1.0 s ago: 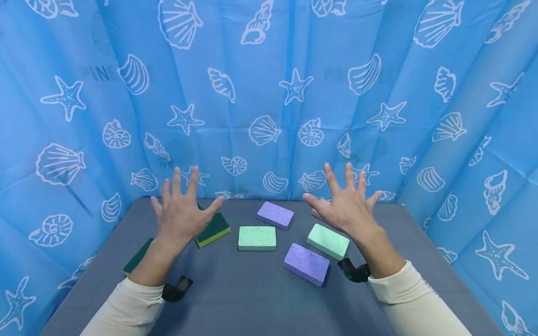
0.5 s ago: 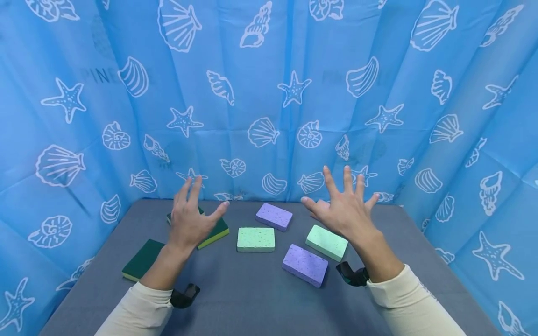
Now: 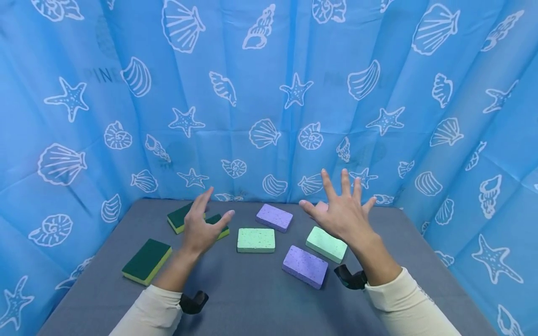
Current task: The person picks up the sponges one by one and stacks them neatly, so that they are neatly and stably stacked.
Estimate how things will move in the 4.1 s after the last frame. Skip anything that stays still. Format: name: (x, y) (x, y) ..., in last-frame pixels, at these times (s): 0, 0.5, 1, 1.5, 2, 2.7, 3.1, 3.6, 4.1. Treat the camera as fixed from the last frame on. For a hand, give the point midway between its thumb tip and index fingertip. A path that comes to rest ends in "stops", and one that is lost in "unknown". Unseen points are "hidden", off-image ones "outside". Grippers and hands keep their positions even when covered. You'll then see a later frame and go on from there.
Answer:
left hand: (228, 200) (235, 211) (241, 220) (246, 226) (249, 234) (249, 238) stops

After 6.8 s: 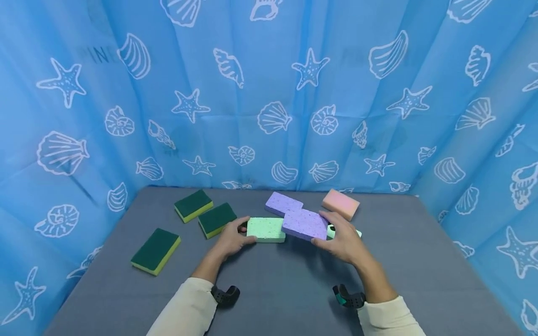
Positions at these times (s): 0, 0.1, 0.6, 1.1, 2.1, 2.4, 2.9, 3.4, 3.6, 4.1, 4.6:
purple sponge: (304, 224) (301, 221) (279, 212) (270, 215) (265, 221) stops
right hand: (320, 226) (317, 222) (294, 213) (286, 215) (280, 219) (279, 220) (280, 220) (280, 220) (279, 220) (282, 216) (290, 207)

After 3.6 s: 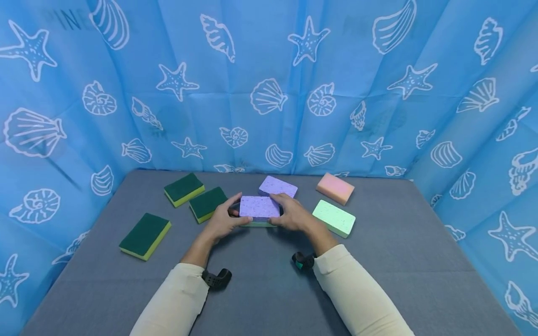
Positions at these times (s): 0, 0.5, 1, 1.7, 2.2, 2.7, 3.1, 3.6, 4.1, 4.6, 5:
right hand: (273, 207) (276, 203) (285, 193) (318, 182) (343, 186) (351, 198) (350, 207) (349, 214) stops

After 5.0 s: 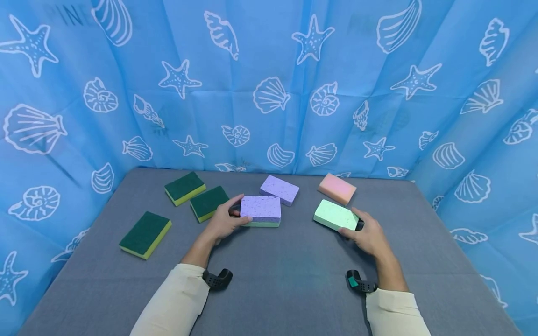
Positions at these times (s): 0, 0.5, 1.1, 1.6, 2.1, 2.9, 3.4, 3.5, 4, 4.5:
mint green sponge: (336, 217) (337, 210) (333, 204) (315, 197) (294, 192) (268, 197) (263, 200) stops
right hand: (351, 218) (354, 212) (350, 205) (331, 199) (311, 193) (284, 195) (278, 198) stops

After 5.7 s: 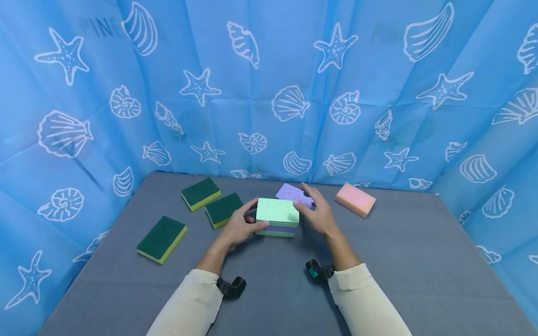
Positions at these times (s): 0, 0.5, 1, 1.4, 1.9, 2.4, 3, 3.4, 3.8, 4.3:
purple sponge: (293, 194) (293, 194) (293, 194) (293, 195) (295, 194) (302, 192) (318, 180) (321, 172) (316, 171) (297, 179)
right hand: (303, 193) (316, 178) (312, 194) (312, 198) (313, 201) (321, 199) (339, 187) (344, 180) (337, 179) (315, 186)

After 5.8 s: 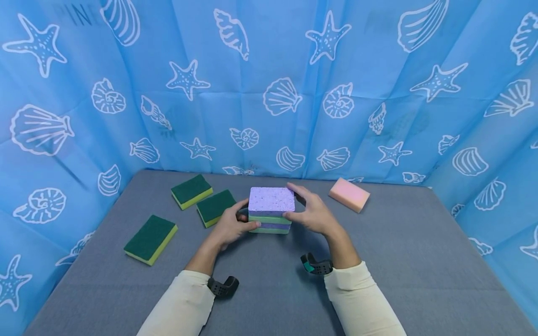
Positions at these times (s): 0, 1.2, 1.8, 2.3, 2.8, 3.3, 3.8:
left hand: (261, 211) (261, 209) (263, 190) (264, 199) stops
right hand: (290, 199) (291, 202) (291, 201) (291, 200) (308, 187) (357, 168) (383, 171)

